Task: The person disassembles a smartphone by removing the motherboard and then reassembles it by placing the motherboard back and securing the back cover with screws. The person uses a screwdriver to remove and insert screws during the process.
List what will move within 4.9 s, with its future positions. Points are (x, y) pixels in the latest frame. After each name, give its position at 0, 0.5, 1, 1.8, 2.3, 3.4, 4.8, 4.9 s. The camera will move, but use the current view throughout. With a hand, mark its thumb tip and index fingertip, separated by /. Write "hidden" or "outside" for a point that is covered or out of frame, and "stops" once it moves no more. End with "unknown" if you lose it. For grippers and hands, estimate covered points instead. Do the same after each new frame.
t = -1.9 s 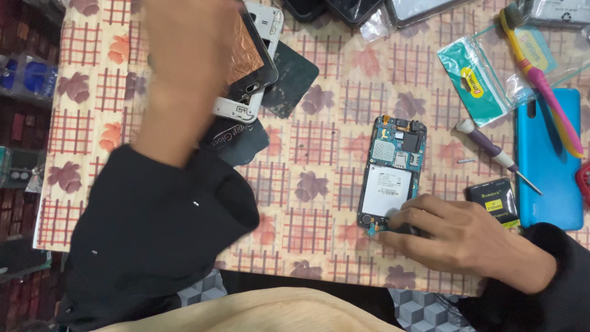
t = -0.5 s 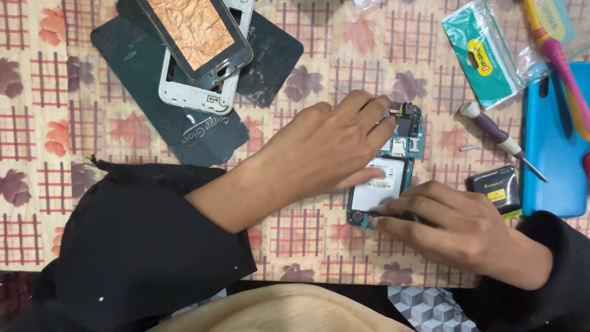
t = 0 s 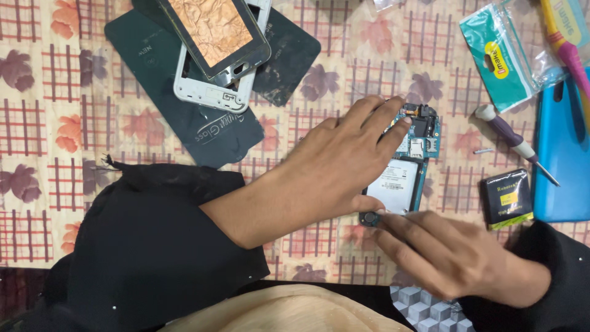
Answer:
blue phone motherboard: (417, 136) (418, 139) (413, 131) (463, 117) (436, 127) (445, 107) (452, 94) (452, 94)
L-shaped blue circuit board: (417, 196) (418, 195) (385, 221) (427, 205) (441, 188) (455, 195) stops
black phone chassis with white label: (398, 172) (399, 171) (396, 166) (360, 165) (360, 165) (360, 165) (381, 173) (375, 173)
yellow and pink toothbrush: (571, 59) (571, 59) (571, 59) (571, 59) (571, 59) (571, 59) (454, 153) (465, 146)
black and green screwdriver: hidden hidden hidden hidden (486, 200) (534, 148) (516, 161) (516, 161)
left hand: (374, 208)/(399, 116) (385, 156)/(400, 118) (387, 154)/(409, 103) (430, 140)/(416, 138) (398, 151)/(388, 153) (411, 129)/(405, 133) (349, 232)/(345, 229) (351, 236)/(345, 229)
right hand: (392, 239)/(383, 223) (386, 241)/(391, 224) (409, 243)/(406, 228) (432, 235)/(440, 203) (441, 202)/(445, 171) (492, 143)/(494, 113) (498, 177)/(483, 153) (511, 173)/(498, 147)

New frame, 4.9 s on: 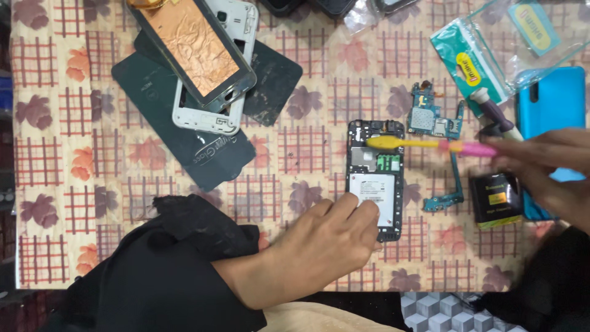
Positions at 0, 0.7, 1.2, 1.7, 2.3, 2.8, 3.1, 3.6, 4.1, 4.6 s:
L-shaped blue circuit board: (451, 197) (451, 197) (451, 197) (446, 199) (387, 239) (380, 230) (383, 229) (376, 230) (376, 228) (383, 226)
yellow and pink toothbrush: (461, 147) (458, 219) (583, 64) (520, 100) stops
left hand: (354, 242)/(348, 236) (354, 250)/(370, 214) (354, 250)/(368, 214) (359, 249)/(369, 211) (356, 247)/(371, 211) (356, 244)/(371, 213) (356, 242)/(370, 214) (369, 226)/(369, 213) (365, 225)/(365, 213) (362, 231)/(362, 219)
right hand: (509, 170)/(493, 146) (501, 216)/(481, 202) (528, 212)/(512, 194) (471, 219)/(461, 198) (404, 252)/(402, 231) (408, 250)/(388, 234) (413, 250)/(393, 233) (415, 235)/(391, 227) (409, 235)/(393, 224) (406, 242)/(396, 226)

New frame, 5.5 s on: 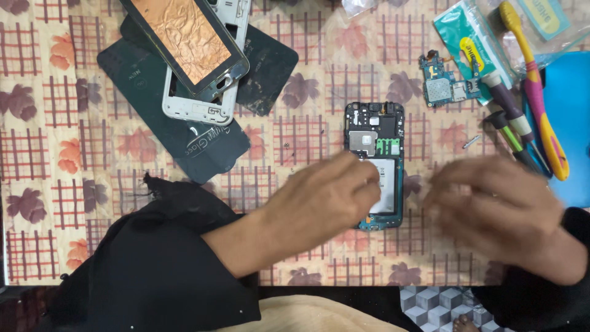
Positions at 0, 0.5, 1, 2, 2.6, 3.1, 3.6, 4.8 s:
blue phone motherboard: (448, 84) (448, 84) (408, 166) (388, 164) stops
black phone chassis with white label: (374, 163) (381, 183) (394, 207) (388, 199) stops
black and green screwdriver: (516, 148) (516, 148) (516, 148) (516, 148) (516, 148) (516, 148) (577, 206) (490, 164)
purple and white screwdriver: (511, 108) (511, 108) (511, 108) (511, 108) (511, 108) (511, 108) (535, 115) (515, 165)
left hand: (361, 204)/(364, 189) (378, 215)/(381, 160) (372, 170)/(377, 121) (368, 184)/(373, 138) (366, 183)/(368, 135) (366, 183)/(371, 131) (366, 183)/(368, 132) (363, 185)/(365, 133)
right hand: (414, 210)/(420, 190) (476, 118)/(475, 82) (422, 194)/(431, 166) (418, 185)/(422, 161) (522, 128)/(515, 116) (518, 136)/(534, 109) (521, 133)/(545, 90) (502, 189)/(503, 142)

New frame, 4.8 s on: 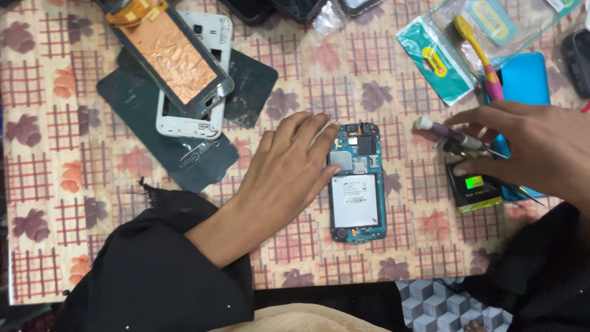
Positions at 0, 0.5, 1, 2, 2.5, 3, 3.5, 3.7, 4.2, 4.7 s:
black and green screwdriver: (458, 150) (502, 142) (482, 124) (497, 137) stops
purple and white screwdriver: (464, 139) (451, 122) stops
left hand: (335, 173)/(331, 124) (250, 88)/(225, 39) (267, 90)/(240, 45) (356, 205)/(363, 165) (344, 182)/(365, 166) stops
right hand: (472, 173)/(467, 130) (484, 113)/(490, 85) (453, 129)/(462, 92) (430, 151)/(431, 127) (394, 223)/(389, 197) (390, 248)/(382, 226) (403, 251)/(387, 230) (399, 253)/(384, 229) (402, 250)/(385, 230) (403, 248)/(386, 230)

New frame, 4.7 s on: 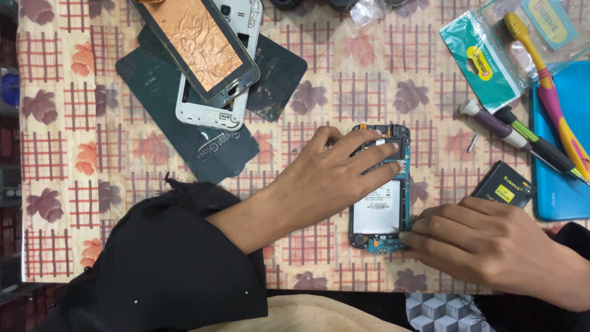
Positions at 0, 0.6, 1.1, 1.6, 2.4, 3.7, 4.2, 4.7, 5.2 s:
right hand: (425, 252)/(408, 233) (422, 254)/(410, 232) (424, 255)/(410, 234) (424, 255)/(409, 234) (411, 257)/(401, 226) (419, 222)/(419, 195) (411, 258)/(399, 241) (418, 268)/(394, 244) (421, 206)/(420, 196)

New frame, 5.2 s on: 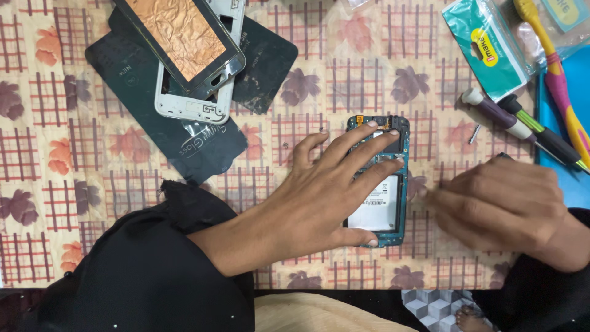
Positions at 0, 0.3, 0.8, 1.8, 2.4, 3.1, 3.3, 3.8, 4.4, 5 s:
blue phone motherboard: (384, 148) (386, 148) (385, 148) (386, 150) (387, 150) (388, 152) (385, 158) (385, 158) (385, 158) (393, 161)
phone display with copper foil back: (179, 31) (179, 31) (179, 31) (179, 31) (179, 31) (179, 31) (179, 31) (206, 44) (173, 34) (173, 34)
left hand: (372, 250)/(396, 166) (374, 249)/(395, 165) (372, 251)/(395, 165) (375, 252)/(396, 163) (373, 253)/(394, 163) (379, 226)/(396, 159) (370, 177)/(380, 121) (241, 90)/outside (371, 189)/(384, 127) (371, 166)/(388, 126)
right hand: (424, 202)/(424, 193) (425, 198)/(419, 186) (423, 204)/(419, 192) (442, 234)/(409, 223) (438, 199)/(419, 184) (435, 195)/(426, 180) (446, 182)/(441, 172) (440, 211)/(434, 184) (431, 232)/(396, 222) (426, 244)/(398, 230)

